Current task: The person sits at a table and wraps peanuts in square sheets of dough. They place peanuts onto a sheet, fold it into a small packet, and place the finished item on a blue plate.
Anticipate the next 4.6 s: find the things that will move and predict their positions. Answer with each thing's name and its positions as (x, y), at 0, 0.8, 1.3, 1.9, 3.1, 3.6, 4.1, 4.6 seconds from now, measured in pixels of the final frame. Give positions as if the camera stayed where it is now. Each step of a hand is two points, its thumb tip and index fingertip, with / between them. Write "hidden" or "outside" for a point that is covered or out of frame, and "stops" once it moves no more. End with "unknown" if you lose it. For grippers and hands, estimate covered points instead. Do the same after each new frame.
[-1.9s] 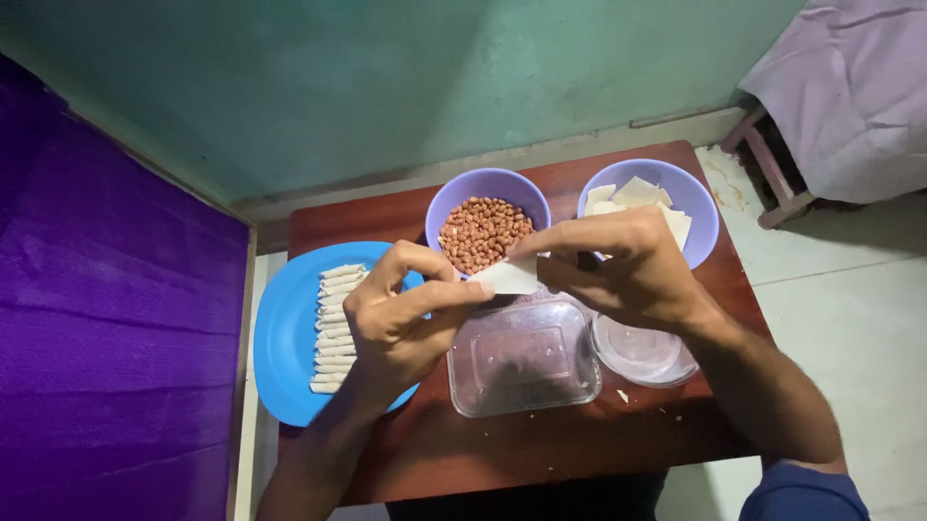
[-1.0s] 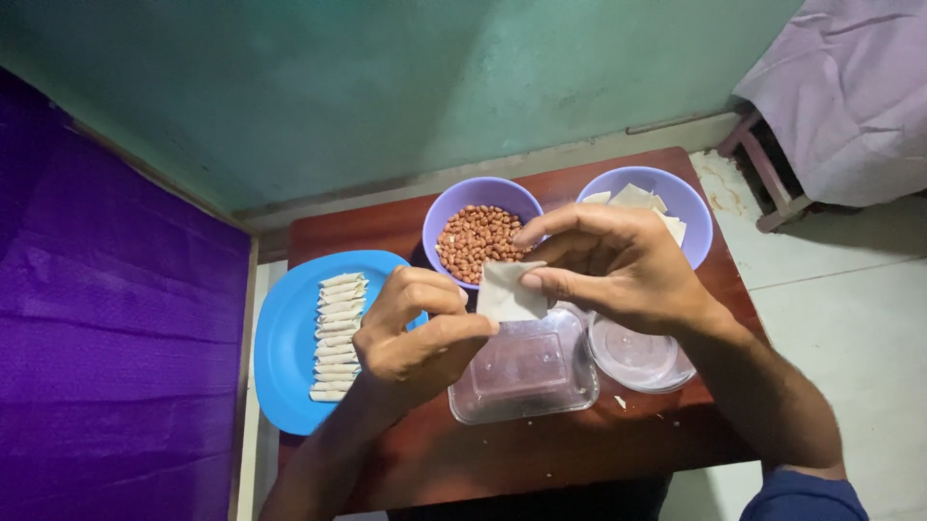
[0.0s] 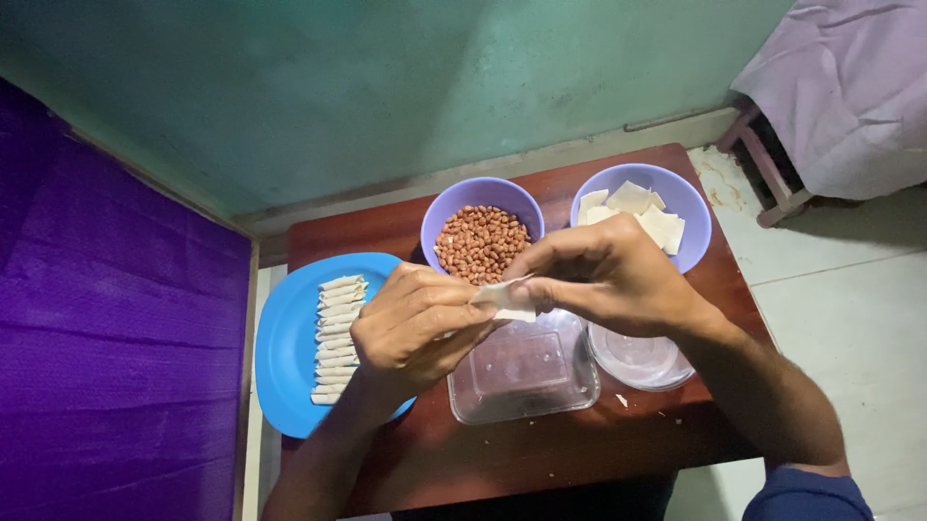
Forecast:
square dough sheet: (505, 300) (488, 286) (500, 290) (491, 303) (495, 285) (497, 285) (489, 257) (474, 271)
left hand: (498, 309)/(492, 317) (478, 273)/(477, 282) (497, 294)/(490, 272) (488, 281)/(485, 267) (477, 286)/(460, 241) (484, 291)/(468, 247) (493, 290)/(482, 286) (476, 275)/(478, 260)
right hand: (515, 294)/(504, 280) (503, 283)/(494, 278) (500, 274)/(492, 268) (491, 286)/(487, 277) (500, 264)/(492, 283) (497, 268)/(493, 275) (512, 252)/(509, 250) (516, 265)/(496, 272)

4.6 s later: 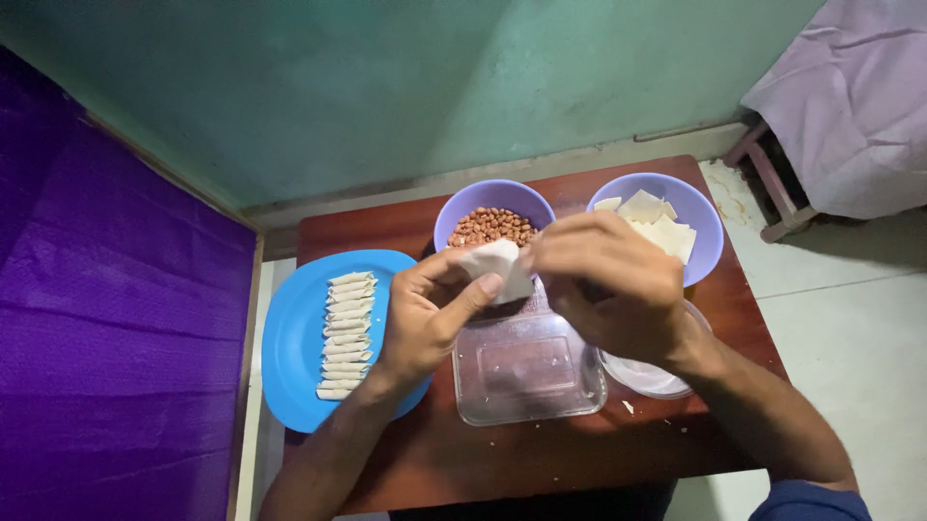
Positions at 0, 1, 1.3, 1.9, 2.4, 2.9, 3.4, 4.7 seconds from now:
square dough sheet: (498, 269) (505, 292) (507, 282) (499, 286) (510, 288) (514, 274) (517, 260) (520, 285)
left hand: (499, 274)/(501, 259) (507, 277)/(502, 268) (501, 269)/(491, 283) (499, 276)/(492, 280) (503, 273)/(502, 260) (509, 279)/(503, 289) (517, 281)/(512, 269) (510, 340)/(526, 328)
right hand: (541, 265)/(522, 271) (517, 278)/(508, 263) (502, 310)/(503, 285) (512, 293)/(516, 301) (519, 278)/(513, 275) (529, 261)/(518, 252) (540, 253)/(531, 243) (528, 269)/(520, 262)

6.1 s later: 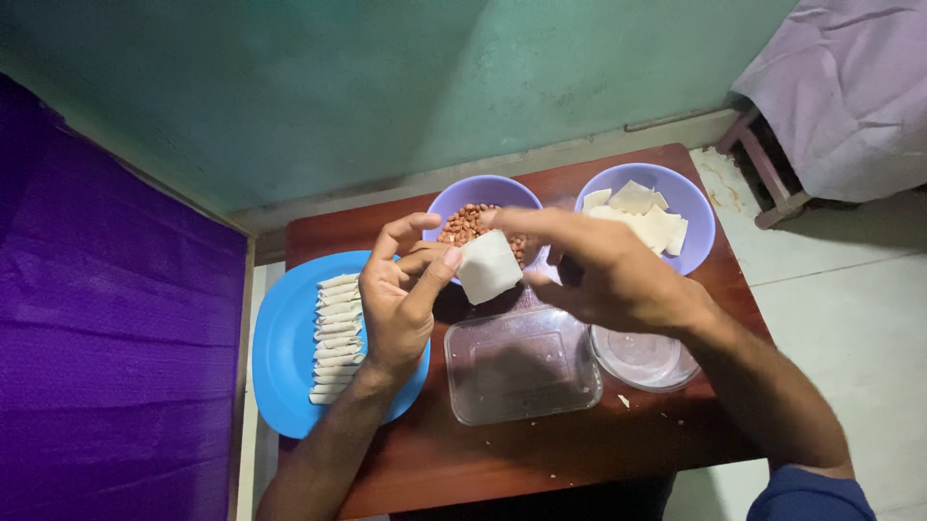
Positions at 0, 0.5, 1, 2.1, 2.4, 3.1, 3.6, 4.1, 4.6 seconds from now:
square dough sheet: (488, 266) (494, 277) (512, 273) hidden hidden hidden hidden hidden hidden
square dough sheet: hidden hidden hidden hidden hidden hidden hidden (620, 200) (527, 248)
left hand: (454, 255)/(435, 218) (458, 252)/(437, 224) (492, 271)/(480, 255) (496, 278)/(480, 287) (494, 274)/(480, 285) (494, 276)/(484, 281) (497, 276)/(488, 278) (501, 278)/(485, 303) (499, 272)/(514, 267)
right hand: (526, 274)/(487, 206) (512, 253)/(498, 271) (515, 270)/(502, 271) (623, 238)/(624, 210) (624, 237)/(618, 217) (623, 231)/(620, 205) (616, 232)/(619, 204) (630, 218)/(634, 196) (540, 239)/(536, 253)

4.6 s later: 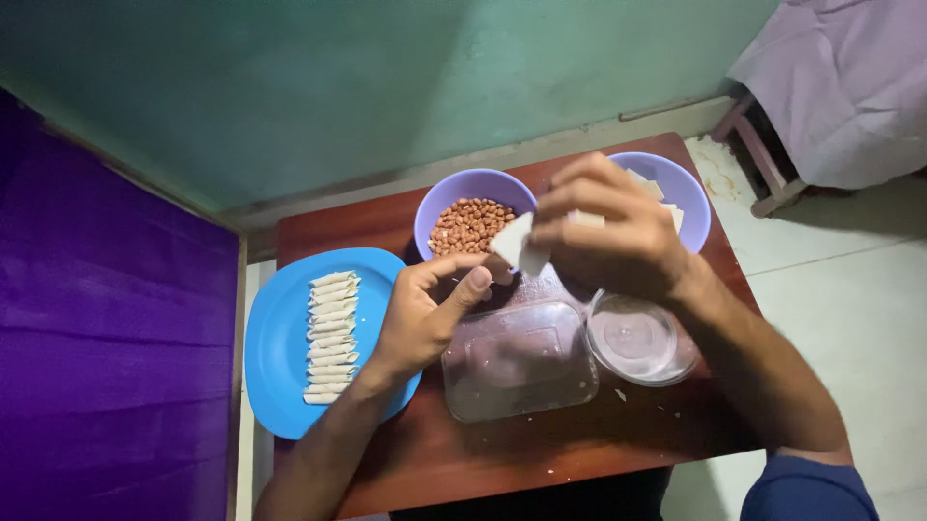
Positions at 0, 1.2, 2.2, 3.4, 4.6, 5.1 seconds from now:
square dough sheet: (519, 243) (487, 267) (479, 293) (507, 365) stops
left hand: (490, 268)/(506, 262) (449, 252)/(472, 271) (485, 319)/(473, 294) (503, 399)/(494, 384) (515, 414)/(491, 396) (511, 415)/(495, 385)
right hand: (532, 234)/(527, 248) (515, 281)/(525, 291) (500, 295)/(497, 297) (533, 395)/(520, 388) (522, 283)/(495, 269) (500, 240)/(493, 242)

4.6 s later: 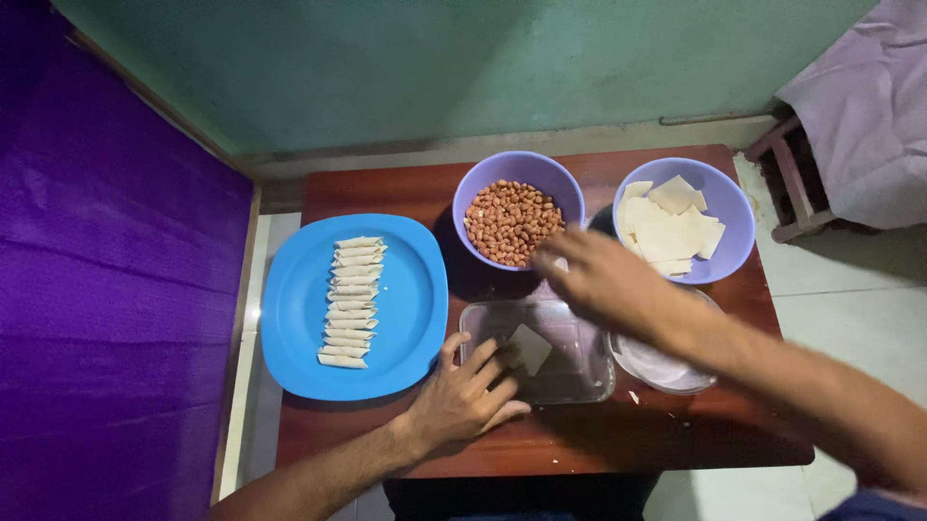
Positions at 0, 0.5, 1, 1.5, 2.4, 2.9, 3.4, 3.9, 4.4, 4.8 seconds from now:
left hand: (531, 402)/(509, 381) (529, 402)/(517, 371) (535, 411)/(516, 387) (533, 407)/(517, 387) (495, 221)/(494, 210) (499, 211)/(497, 199) (496, 214)/(503, 203) (481, 200)/(493, 196) (475, 200)/(484, 198) (481, 199)/(485, 195)
right hand: (557, 275)/(533, 256) (534, 227)/(525, 228) (530, 178)/(528, 191) (522, 190)/(522, 202) (526, 198)/(519, 195) (535, 196)/(533, 194) (522, 261)/(506, 226) (525, 223)/(519, 207) (488, 225)/(481, 218) (501, 223)/(500, 212)

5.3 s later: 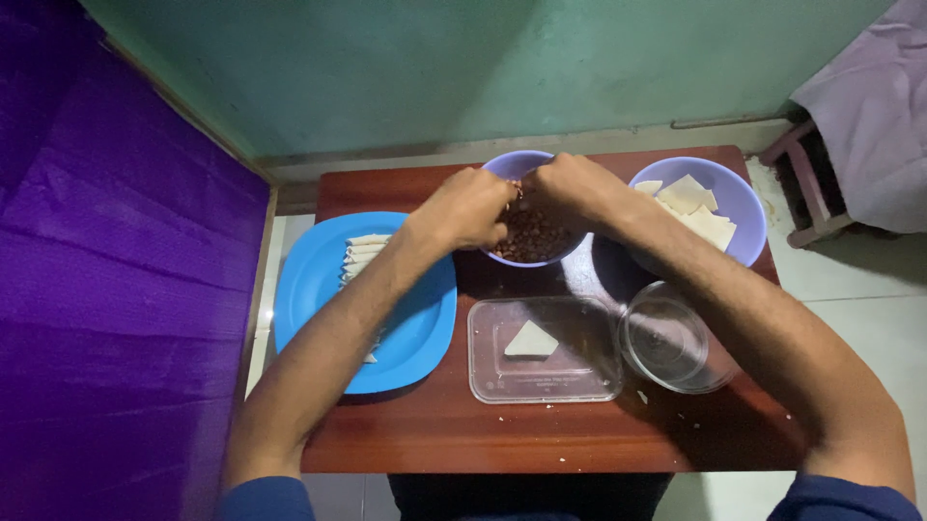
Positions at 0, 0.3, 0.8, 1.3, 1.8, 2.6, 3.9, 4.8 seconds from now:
left hand: (504, 227)/(507, 205) (507, 227)/(520, 200) (504, 217)/(511, 209) (520, 286)/(519, 278) (525, 365)/(520, 360) (527, 374)/(519, 373) (526, 368)/(525, 363) (531, 364)/(525, 362)
right hand: (548, 211)/(544, 199) (539, 217)/(536, 198) (541, 177)/(533, 174) (582, 248)/(556, 239) (557, 360)/(543, 354) (550, 377)/(542, 370) (548, 372)/(540, 363) (543, 358)/(539, 356)

